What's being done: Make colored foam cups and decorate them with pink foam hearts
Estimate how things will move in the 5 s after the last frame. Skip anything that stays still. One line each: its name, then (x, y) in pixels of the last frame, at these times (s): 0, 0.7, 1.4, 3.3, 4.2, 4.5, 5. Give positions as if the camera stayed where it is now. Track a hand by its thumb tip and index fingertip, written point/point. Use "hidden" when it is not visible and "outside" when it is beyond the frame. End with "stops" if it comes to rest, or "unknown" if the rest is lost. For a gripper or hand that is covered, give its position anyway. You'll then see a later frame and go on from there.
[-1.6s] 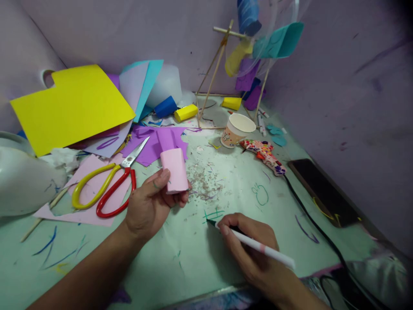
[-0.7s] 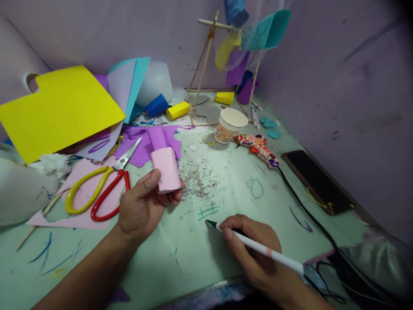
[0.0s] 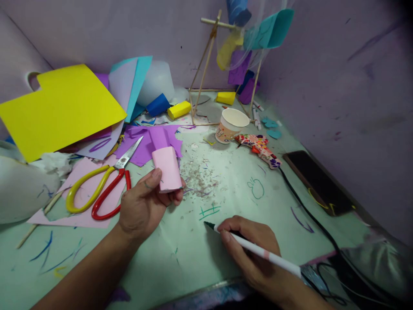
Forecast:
pink foam cup: (167, 169) (167, 169) (168, 169) (284, 295) (279, 285) (282, 280) (281, 282)
white marker with green tip: (253, 248) (260, 245) (253, 252) (325, 216) (280, 219) (288, 218) (286, 220)
left hand: (164, 171)/(173, 172) (164, 170)/(175, 169) (163, 170)/(174, 168) (266, 299)/(260, 295) (264, 283)/(259, 277) (265, 276)/(256, 276) (264, 280)/(258, 276)
right hand: (224, 235)/(218, 238) (231, 230)/(225, 233) (226, 238)/(219, 240) (283, 197)/(276, 203) (252, 208)/(245, 212) (260, 204)/(255, 208) (257, 208)/(251, 213)

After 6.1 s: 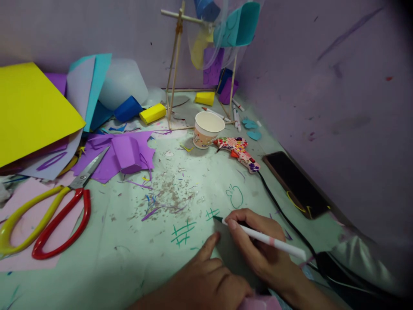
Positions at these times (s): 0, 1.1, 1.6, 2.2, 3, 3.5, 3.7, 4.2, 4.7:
pink foam cup: (261, 303) (261, 306) (260, 307) (258, 305) outside outside stops
white marker with green tip: (259, 236) (260, 246) (264, 245) (262, 240) (271, 248) (263, 259) (261, 258) (271, 250) (264, 258)
left hand: (240, 297)/(242, 293) (240, 303)/(242, 293) (241, 302)/(244, 295) (237, 300)/(237, 297) (242, 307)/(241, 302) (242, 309)/(246, 305) (242, 307)/(246, 302) outside/(239, 307) (240, 308)/(245, 307)
right hand: (231, 223)/(226, 229) (233, 231)/(227, 236) (235, 227)/(229, 235) (236, 227)/(231, 234) (240, 232)/(235, 243) (234, 245)/(227, 251) (232, 247)/(225, 252) (241, 234)/(235, 242) (235, 243)/(228, 248)

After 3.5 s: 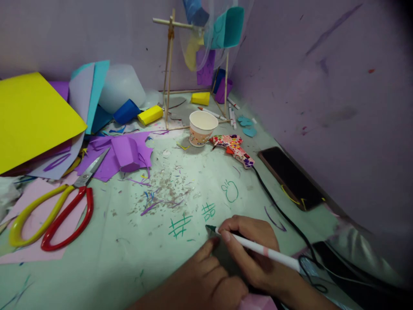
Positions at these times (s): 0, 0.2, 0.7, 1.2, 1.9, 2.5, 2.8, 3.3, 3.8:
white marker with green tip: (253, 246) (252, 245) (261, 238) (255, 245) (261, 239) (257, 251) (258, 250) (259, 256) (261, 246)
left hand: (237, 297)/(242, 293) (237, 295)/(242, 290) (236, 299)/(236, 296) (236, 296)/(241, 296) (235, 296)/(236, 291) (239, 302)/(240, 306) (237, 296)/(239, 302) (238, 294)/(243, 296) (236, 300)/(237, 300)
right hand: (227, 235)/(220, 241) (225, 236)/(219, 241) (234, 224)/(228, 232) (228, 233)/(222, 238) (234, 224)/(229, 233) (230, 239)/(223, 245) (231, 237)/(224, 245) (230, 243)/(224, 249) (235, 232)/(229, 240)

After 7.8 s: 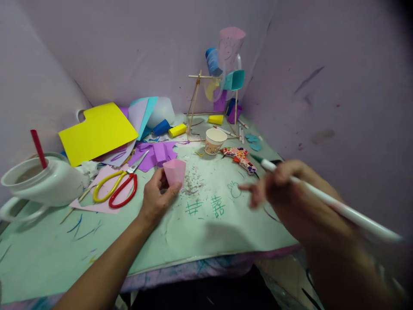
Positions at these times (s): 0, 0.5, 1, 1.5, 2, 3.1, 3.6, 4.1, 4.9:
pink foam cup: (175, 172) (178, 175) (187, 175) (189, 175) (187, 174) (182, 174) stops
white marker with green tip: (323, 197) (226, 156) (205, 170) (207, 169) (209, 167) (251, 174) (261, 197) stops
left hand: (181, 182)/(176, 171) (185, 182)/(179, 172) (193, 185)/(189, 175) (191, 186)/(188, 176) (189, 184)/(185, 176) (186, 181)/(181, 174) stops
right hand: (290, 198)/(276, 200) (211, 148)/(211, 149) (189, 181)/(191, 164) (191, 181)/(192, 164) (192, 177)/(194, 162) (244, 169)/(225, 171) (248, 189)/(240, 196) (249, 189)/(241, 198) (249, 189)/(242, 199)

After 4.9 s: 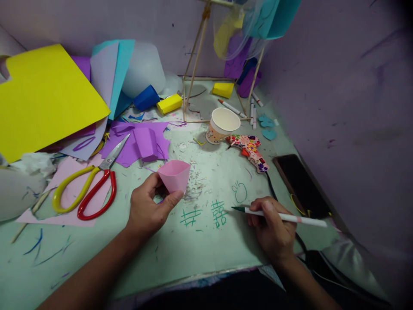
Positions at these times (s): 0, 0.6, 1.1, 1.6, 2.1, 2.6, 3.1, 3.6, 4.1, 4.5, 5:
pink foam cup: (175, 177) (175, 177) (173, 179) (174, 181) (172, 185) (173, 181) (168, 182) (169, 181) (170, 181) (167, 180) (162, 176)
white marker with green tip: (279, 216) (280, 214) (280, 214) (278, 213) (194, 187) (201, 178) (197, 179) (199, 182) (200, 182) (199, 182) (233, 175)
left hand: (180, 190)/(173, 176) (180, 191)/(174, 177) (179, 192)/(172, 179) (178, 195)/(173, 180) (176, 196)/(173, 179) (177, 193)/(173, 177) (176, 195)/(173, 175) (176, 197)/(177, 174) (173, 194)/(172, 170) (169, 189)/(172, 168) (162, 180)/(161, 168)
right hand: (263, 202)/(251, 213) (265, 200)/(253, 210) (265, 199)/(253, 208) (265, 196)/(249, 189) (169, 201)/(166, 172) (176, 192)/(176, 163) (171, 192)/(174, 164) (173, 191)/(177, 166) (175, 185)/(176, 166) (178, 181)/(178, 162) (208, 170)/(196, 169)

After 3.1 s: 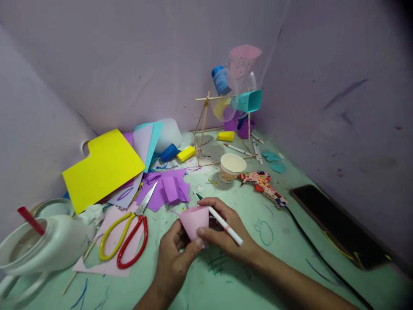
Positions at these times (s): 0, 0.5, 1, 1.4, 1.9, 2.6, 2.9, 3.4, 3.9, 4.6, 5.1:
pink foam cup: (196, 224) (197, 222) (196, 222) (194, 222) (189, 218) (190, 219) (191, 225) (190, 222) (188, 222) stops
white marker with green tip: (220, 220) (223, 222) (223, 223) (223, 223) (250, 214) (246, 216) (241, 217) (269, 193) (251, 171) (250, 166) (234, 180)
printed paper cup: (232, 168) (232, 168) (232, 168) (232, 168) (232, 168) (232, 168) (232, 168) (232, 168) (231, 168) (223, 171) (214, 197)
left hand: (204, 236)/(198, 216) (205, 238)/(201, 215) (202, 236)/(197, 212) (198, 231)/(196, 210) (190, 222)/(186, 210) (191, 222)/(189, 209) (192, 231)/(191, 211) (191, 227)/(184, 212) stops
right hand: (200, 234)/(199, 206) (201, 232)/(201, 208) (201, 227)/(200, 207) (203, 222)/(201, 204) (228, 211)/(218, 211) (223, 209)/(216, 206) (221, 209)/(215, 203) (252, 184)/(252, 176) (244, 177)/(239, 167) (233, 167)/(235, 163) (221, 185)/(221, 181)

